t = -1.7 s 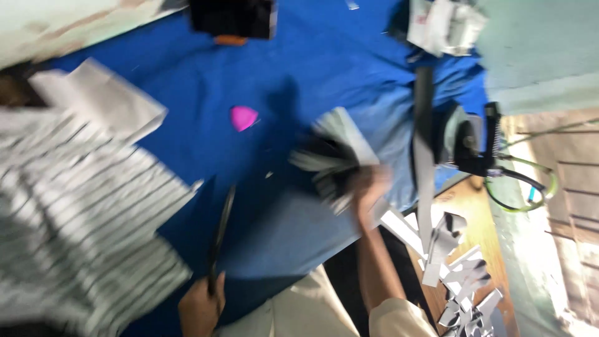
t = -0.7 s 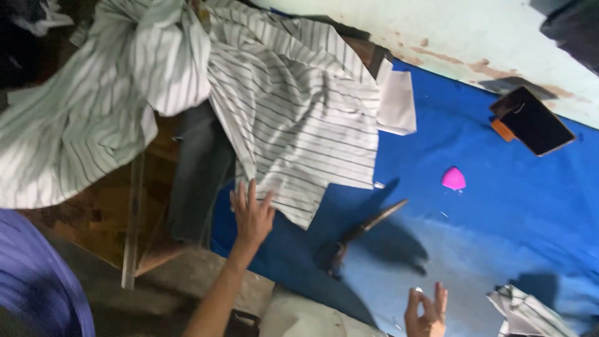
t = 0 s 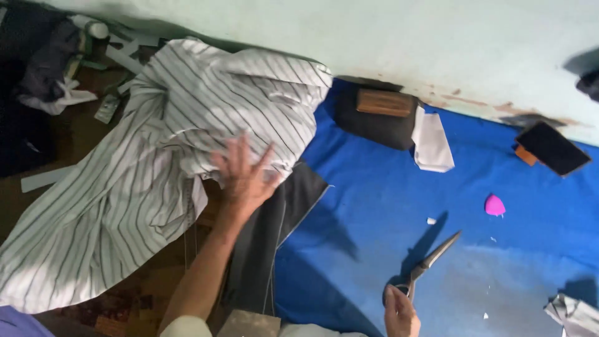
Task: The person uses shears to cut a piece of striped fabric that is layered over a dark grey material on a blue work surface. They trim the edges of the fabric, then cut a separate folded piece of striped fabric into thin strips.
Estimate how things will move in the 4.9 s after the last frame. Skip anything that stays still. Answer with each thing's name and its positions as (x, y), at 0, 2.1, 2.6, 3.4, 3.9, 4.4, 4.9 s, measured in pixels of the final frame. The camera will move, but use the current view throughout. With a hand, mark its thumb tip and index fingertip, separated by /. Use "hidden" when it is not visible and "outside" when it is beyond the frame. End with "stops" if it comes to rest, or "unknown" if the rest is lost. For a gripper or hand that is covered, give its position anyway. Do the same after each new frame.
large tailor's shears: (421, 268) (353, 218) stops
folded striped fabric strip: outside outside outside outside outside (514, 297) (458, 282)
right hand: (389, 292)/(391, 288) outside outside outside outside (547, 299)/(523, 281) (469, 314)/(463, 310)

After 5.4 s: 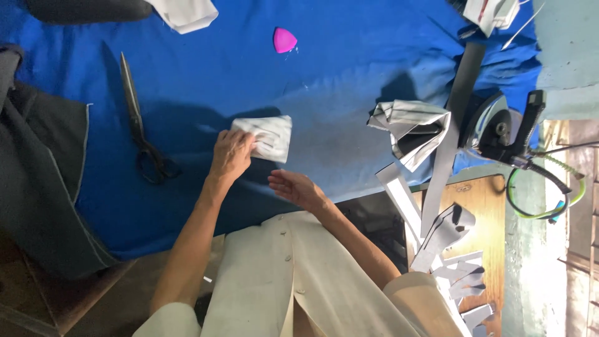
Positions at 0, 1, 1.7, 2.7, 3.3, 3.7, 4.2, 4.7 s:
large tailor's shears: (138, 131) (138, 131) (138, 131) (138, 131) (138, 131) (139, 128) (145, 159) (247, 227)
folded striped fabric strip: (265, 138) (241, 172) (257, 149) (253, 146) (252, 139) stops
left hand: (255, 146)/(253, 143) (151, 163)/(168, 160) (228, 151)/(225, 136) (222, 157)/(200, 145) (204, 146)/(187, 135) (158, 155)/(154, 147) (170, 185)/(165, 185) (250, 259)/(249, 268)
right hand: (282, 169)/(273, 171) (314, 153)/(306, 146) (322, 162)/(332, 161) (300, 159)/(302, 134) (306, 152)/(310, 132) (319, 155)/(316, 158) (312, 157)/(309, 159) (302, 163)/(306, 170)

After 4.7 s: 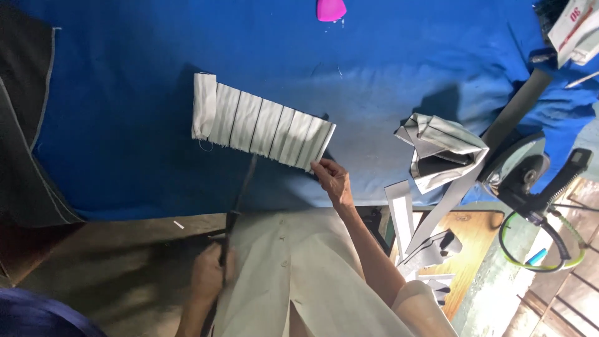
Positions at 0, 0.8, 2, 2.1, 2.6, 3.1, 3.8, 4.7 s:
large tailor's shears: (235, 211) (259, 196) (262, 191) (262, 191) (265, 180) (269, 172) (271, 165) (128, 117)
folded striped fabric strip: (262, 124) (263, 125) (262, 127) (263, 127) (261, 128) (259, 129) (258, 131) (231, 118)
left hand: (232, 249)/(229, 257) (256, 233)/(253, 244) (257, 231)/(256, 243) (257, 231)/(255, 243) (261, 218)/(259, 232) (262, 211)/(260, 226) (265, 202)/(264, 219) (154, 162)/(136, 162)
right hand: (313, 163)/(315, 170) (313, 165)/(326, 180) (314, 167)/(316, 172) (314, 166)/(316, 172) (312, 167)/(315, 172) (313, 168)/(315, 173) (313, 168)/(316, 174) (331, 213)/(333, 210)

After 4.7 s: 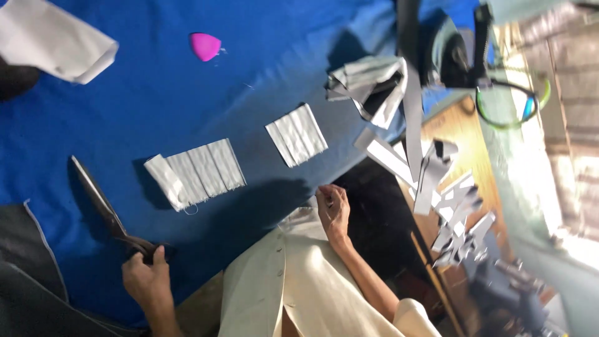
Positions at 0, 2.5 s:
small square striped fabric piece: (297, 135) (402, 313)
right hand: (319, 192)/(320, 188) (415, 315)/(407, 310)

